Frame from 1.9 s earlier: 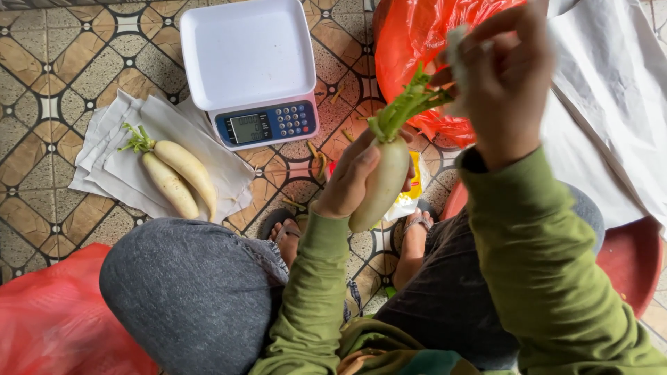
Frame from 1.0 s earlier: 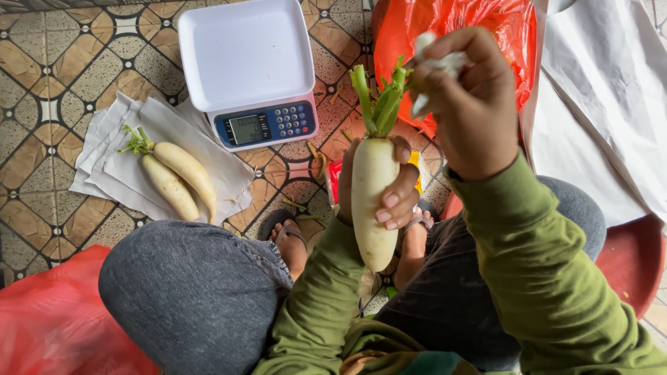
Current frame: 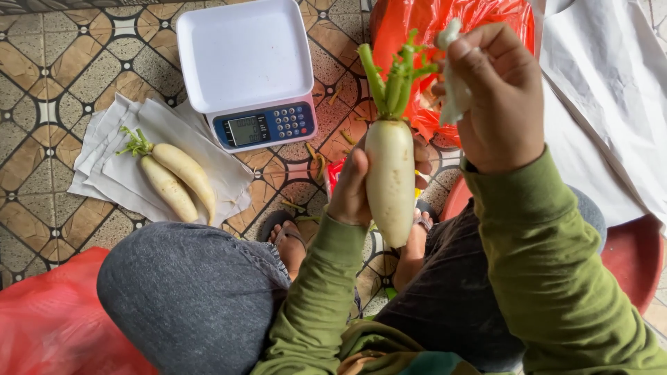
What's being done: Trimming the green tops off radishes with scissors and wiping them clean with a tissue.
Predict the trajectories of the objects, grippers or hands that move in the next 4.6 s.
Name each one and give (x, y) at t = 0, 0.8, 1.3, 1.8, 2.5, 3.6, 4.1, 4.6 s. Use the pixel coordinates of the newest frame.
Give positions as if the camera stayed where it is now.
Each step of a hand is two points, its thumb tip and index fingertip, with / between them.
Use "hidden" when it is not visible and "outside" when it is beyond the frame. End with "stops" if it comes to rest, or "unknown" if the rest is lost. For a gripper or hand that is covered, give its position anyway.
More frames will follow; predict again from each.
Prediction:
plump white radish with green stalks: (390, 175) (384, 158) (386, 153) (381, 157) (375, 165) (381, 141) (374, 140) (377, 137)
crumpled white tissue: (452, 73) (401, 100) (396, 106) (399, 108) (403, 105) (421, 102) (405, 106) (400, 98)
left hand: (358, 156)/(415, 139) (378, 140)/(383, 115) (388, 143)/(384, 107) (375, 153)/(380, 115) (354, 147)/(380, 112) (382, 133)/(369, 123) (368, 129)/(359, 123) (380, 131)/(363, 116)
right hand: (453, 46)/(462, 56) (410, 102)/(425, 115) (395, 106)/(416, 98) (396, 97)/(386, 99) (394, 102)/(383, 94) (395, 99)/(409, 98) (403, 103)/(417, 92) (379, 95)/(386, 96)

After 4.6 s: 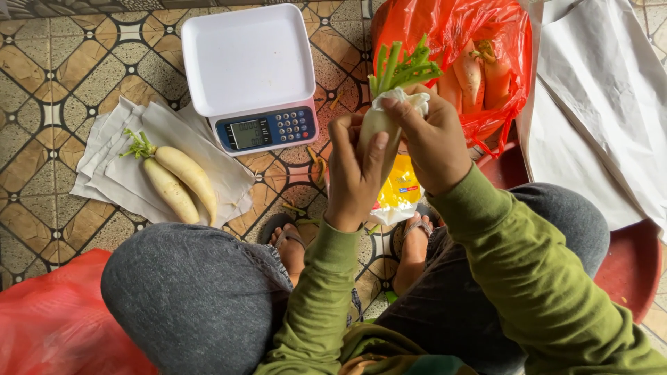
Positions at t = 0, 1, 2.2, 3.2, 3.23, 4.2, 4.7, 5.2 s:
plump white radish with green stalks: (379, 141) (376, 169) (368, 155) (367, 162) (366, 162) (382, 186) (379, 176) (386, 192)
crumpled white tissue: (402, 102) (404, 113) (395, 101) (410, 124) (410, 124) (423, 123) (412, 102) (367, 138)
left hand: (382, 134)/(365, 119) (357, 151)/(383, 115) (364, 135)/(375, 125) (362, 153)/(375, 126) (362, 152)/(377, 125) (397, 182)/(394, 140) (370, 145)/(391, 123) (368, 159)/(403, 151)
right hand: (382, 100)/(388, 100) (399, 118)/(381, 110) (402, 101)/(411, 95) (394, 117)/(412, 110) (394, 117)/(412, 110) (397, 122)/(409, 107) (412, 104)/(408, 83) (383, 124)/(367, 129)

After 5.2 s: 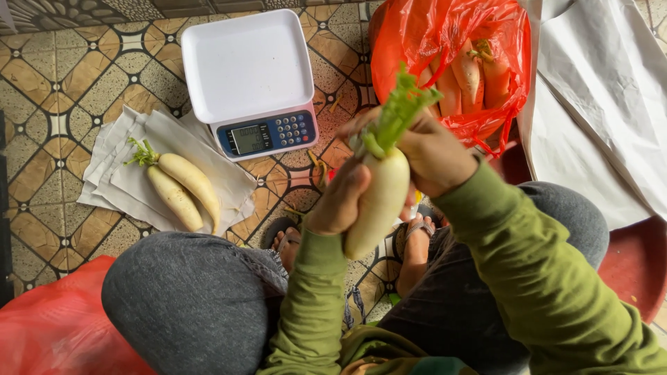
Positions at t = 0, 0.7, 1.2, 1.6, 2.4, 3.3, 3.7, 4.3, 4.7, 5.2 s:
plump white radish with green stalks: (380, 196) (380, 201) (384, 194) (386, 196) (381, 189) (376, 151) (376, 150) (369, 149) stops
crumpled white tissue: (361, 144) (475, 72) (428, 88) (447, 81) (459, 62) (472, 46) (420, 86) (473, 43) (445, 69) (405, 82)
left hand: (362, 164)/(398, 155) (363, 176)/(411, 185) (380, 166)/(412, 151) (376, 171)/(409, 139) (376, 165)/(405, 145) (397, 163)/(371, 137) (400, 167)/(369, 134) (393, 164)/(363, 133) stops
right hand: (376, 129)/(360, 135) (477, 60)/(463, 54) (429, 78)/(412, 71) (432, 65)/(431, 62) (471, 73)/(446, 48) (481, 55)/(459, 34) (434, 79)/(408, 64) (465, 32)/(460, 24) (461, 70)/(444, 80) (426, 74)/(408, 68)

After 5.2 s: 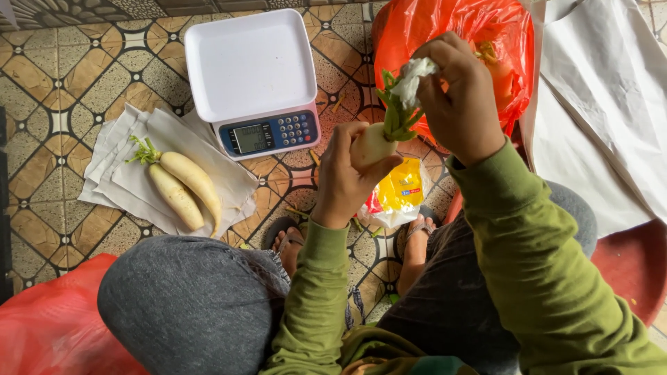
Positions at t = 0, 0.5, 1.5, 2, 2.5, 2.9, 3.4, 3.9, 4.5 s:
plump white radish with green stalks: (373, 148) (372, 148) (363, 184) (332, 166) (277, 161) (301, 166) (263, 157) (263, 171) (273, 162)
crumpled white tissue: (413, 81) (425, 62) (443, 46) (327, 162) (310, 268) (312, 100) (283, 212) (304, 139) hidden
left hand: (400, 163)/(367, 131) (398, 163)/(365, 132) (336, 153)/(383, 149) (298, 124)/(322, 119) (234, 145)/(263, 126) (273, 144)/(299, 129) (227, 151)/(261, 130) (224, 151)/(255, 141) (254, 142)/(266, 123)
right hand: (435, 73)/(416, 67) (435, 66)/(417, 56) (444, 50)/(418, 47) (342, 157)/(301, 131) (303, 258)/(284, 259) (314, 101)/(293, 78) (280, 224)/(260, 207) (304, 135)/(282, 120) (290, 189)/(260, 171)

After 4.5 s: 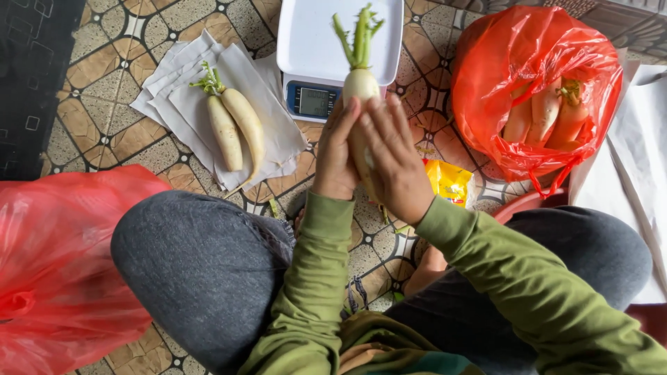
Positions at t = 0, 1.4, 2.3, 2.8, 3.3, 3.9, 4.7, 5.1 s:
plump white radish with green stalks: (362, 120) (330, 125) (392, 124) (401, 129) (354, 120) (285, 118) (187, 91) (200, 124)
crumpled white tissue: hidden hidden hidden (427, 112) (377, 111) (331, 171) (301, 225) (308, 231)
left hand: (357, 93)/(365, 80) (311, 102)/(331, 101) (393, 113)/(396, 84) (386, 112)/(400, 93) (353, 100)/(336, 90) (243, 105)/(252, 95) (200, 89)/(182, 93) (206, 121)/(182, 125)
right hand: (370, 150)/(356, 121) (363, 157)/(367, 160) (433, 74)/(427, 81) (426, 74)/(425, 81) (385, 101)/(376, 102) (330, 154)/(320, 168) (302, 214)/(299, 222) (303, 231)/(305, 233)

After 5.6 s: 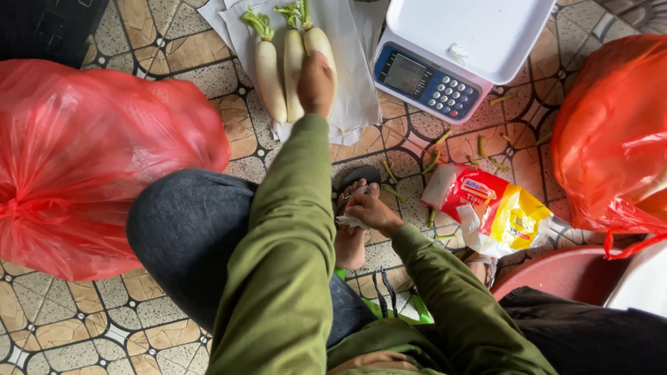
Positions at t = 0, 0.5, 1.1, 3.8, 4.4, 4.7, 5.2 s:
long white radish with split tip: outside outside outside outside outside outside (638, 217)
left hand: (321, 69)/(323, 66) (348, 124)/(344, 122) (375, 148)/(372, 149) outside/(663, 191) (649, 189)/(625, 167) (624, 161)/(597, 146) (589, 147)/(570, 141)
right hand: (345, 210)/(345, 213) (348, 211)/(348, 212) (411, 173)/(417, 159) outside outside outside outside

